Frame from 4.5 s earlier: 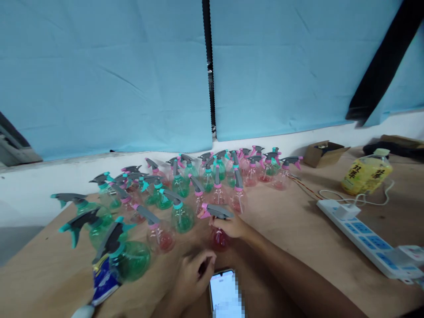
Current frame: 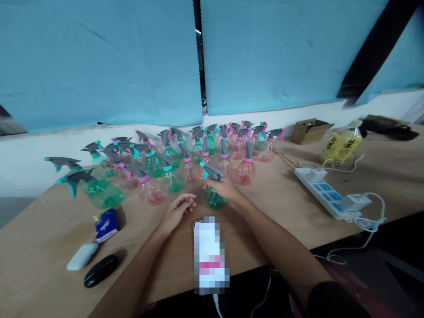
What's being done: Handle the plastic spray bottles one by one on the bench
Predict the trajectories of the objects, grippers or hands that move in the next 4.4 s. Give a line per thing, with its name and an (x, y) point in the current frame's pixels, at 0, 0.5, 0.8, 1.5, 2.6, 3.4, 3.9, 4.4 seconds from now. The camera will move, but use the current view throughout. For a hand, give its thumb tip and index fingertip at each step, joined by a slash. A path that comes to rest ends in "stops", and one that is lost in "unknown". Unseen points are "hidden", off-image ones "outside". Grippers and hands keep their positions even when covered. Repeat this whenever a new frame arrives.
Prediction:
green spray bottle: (215, 192) (212, 193) (211, 192) (210, 193) (194, 192) (151, 212) (139, 217) (122, 218)
left hand: (192, 199)/(195, 198) (193, 200)/(196, 199) (193, 200)/(196, 200) (193, 201)/(196, 200) (187, 204)/(189, 206) (184, 207)/(195, 207) (164, 196)/(165, 186) (152, 193)/(154, 193)
right hand: (207, 184)/(203, 182) (206, 185)/(200, 183) (204, 184)/(198, 183) (204, 185)/(200, 186) (197, 185)/(192, 179) unknown

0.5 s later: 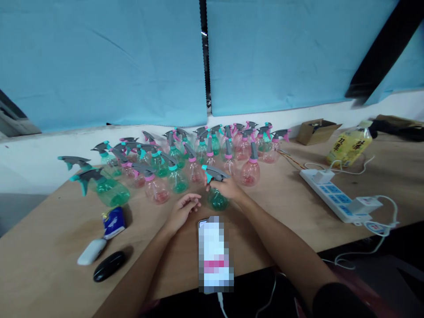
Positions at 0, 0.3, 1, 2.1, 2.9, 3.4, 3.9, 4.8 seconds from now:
green spray bottle: (217, 193) (216, 192) (215, 193) (199, 192) (158, 210) (147, 215) (130, 215) (129, 214)
left hand: (198, 200)/(201, 199) (198, 200)/(201, 199) (198, 200)/(201, 199) (192, 203)/(194, 205) (190, 206)/(200, 206) (170, 195)/(171, 185) (158, 192)/(161, 192) (168, 189)/(142, 180)
right hand: (211, 185)/(205, 183) (210, 184)/(203, 183) (209, 185)/(205, 185) (202, 185)/(197, 179) unknown

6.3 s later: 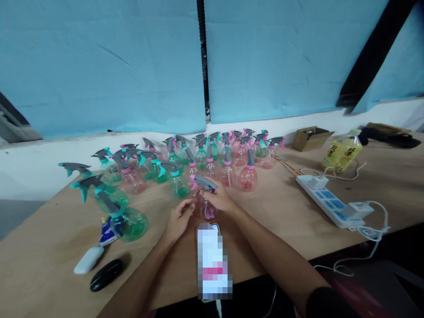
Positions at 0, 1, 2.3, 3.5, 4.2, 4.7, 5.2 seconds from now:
pink spray bottle: (208, 202) (208, 204) (207, 203) (195, 204) (175, 202) (164, 198) (151, 196)
left hand: (194, 205)/(196, 201) (186, 200)/(188, 201) (188, 202)/(189, 202) (184, 212)/(188, 214) (195, 219)/(200, 217) (176, 201)/(176, 189) (166, 200)/(161, 191)
right hand: (200, 193)/(194, 182) (201, 194)/(196, 195) (200, 193)/(193, 191) (196, 193)/(192, 189) (189, 206)/(183, 195) (192, 200)/(183, 196) (201, 189)/(189, 188)

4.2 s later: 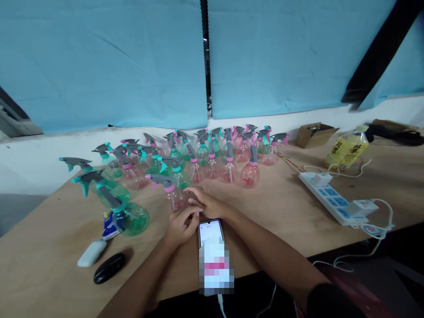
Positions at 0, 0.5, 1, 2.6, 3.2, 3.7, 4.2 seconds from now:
pink spray bottle: (176, 198) (165, 193) (152, 191) stops
green spray bottle: (180, 178) (180, 178) (180, 178) (187, 188) (210, 197) stops
left hand: (197, 215)/(201, 212) (177, 196)/(177, 185) (167, 195)/(162, 187) (189, 196)/(182, 183) (197, 202)/(200, 194) (195, 199)/(198, 198) (195, 200)/(198, 200)
right hand: (191, 202)/(184, 191) (193, 196)/(184, 192) (202, 185)/(191, 184) (196, 192)/(196, 182) (203, 188)/(199, 183) (203, 190)/(196, 187) (203, 190)/(196, 188)

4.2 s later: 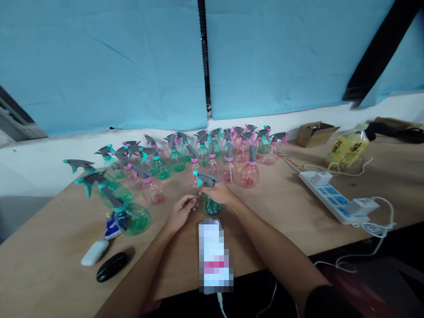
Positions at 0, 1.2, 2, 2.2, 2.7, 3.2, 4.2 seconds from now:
green spray bottle: (211, 198) (210, 200) (204, 196) (201, 196) (196, 192) (184, 188) hidden
left hand: (196, 200)/(198, 200) (197, 200)/(200, 201) (196, 206)/(199, 210) (198, 207)/(200, 210) (192, 202)/(196, 201) (185, 198)/(188, 193) unknown
right hand: (203, 190)/(196, 188) (202, 192)/(193, 190) (196, 187)/(192, 179) (196, 187)/(192, 179) (196, 191)/(195, 178) (194, 191)/(188, 179) (192, 170)/(188, 164)

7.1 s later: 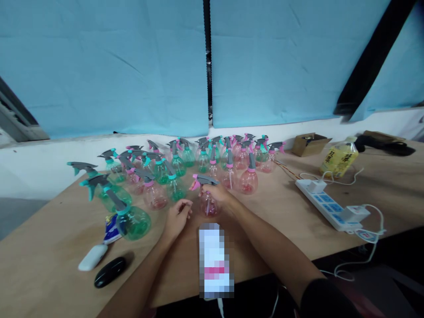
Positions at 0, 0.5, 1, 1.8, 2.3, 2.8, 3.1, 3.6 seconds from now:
pink spray bottle: (209, 200) (209, 200) (209, 195) (195, 184) stops
pink spray bottle: (213, 170) (213, 170) (213, 170) (213, 170) (212, 171) (213, 173) (211, 181) (213, 197)
left hand: (190, 204)/(192, 206) (191, 204)/(192, 206) (193, 205)/(194, 207) (194, 205)/(191, 193) (194, 205)/(192, 194) stops
right hand: (203, 190)/(194, 189) (203, 189)/(193, 186) (204, 186)/(201, 180) (200, 195)/(201, 180) (205, 176)/(202, 165) (206, 171)/(205, 164) (206, 174)/(210, 173) (206, 184)/(202, 183)

